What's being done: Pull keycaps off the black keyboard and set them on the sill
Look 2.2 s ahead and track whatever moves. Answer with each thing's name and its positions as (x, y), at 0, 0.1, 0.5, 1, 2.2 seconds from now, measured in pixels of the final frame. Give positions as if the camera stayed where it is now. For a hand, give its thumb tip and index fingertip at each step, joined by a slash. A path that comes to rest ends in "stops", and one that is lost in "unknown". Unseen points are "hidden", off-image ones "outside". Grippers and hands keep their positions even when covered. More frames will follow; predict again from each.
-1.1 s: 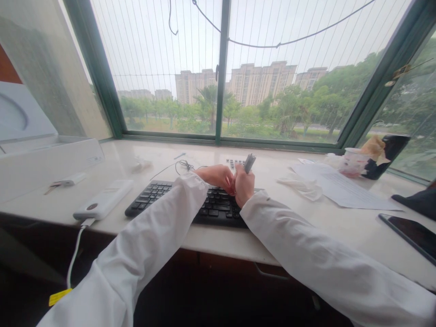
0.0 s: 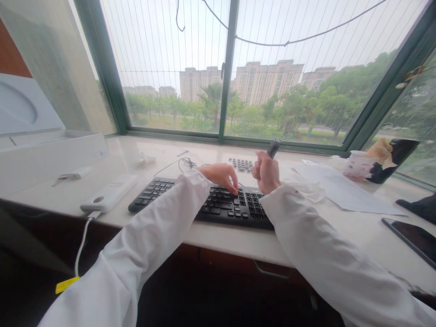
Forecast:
dark gray keycap prying tool: (272, 151) (264, 149) (253, 161) (258, 158) (288, 156)
black keycap: hidden (237, 189) (239, 170) (245, 165) hidden
left hand: (237, 194)/(236, 190) (238, 190)/(237, 187) (241, 172)/(240, 171) (247, 171)/(246, 166) (232, 161)/(230, 159)
right hand: (254, 153)/(263, 165) (250, 156)/(260, 164) (240, 167)/(244, 174) (244, 165)/(249, 171) (275, 155)/(272, 157)

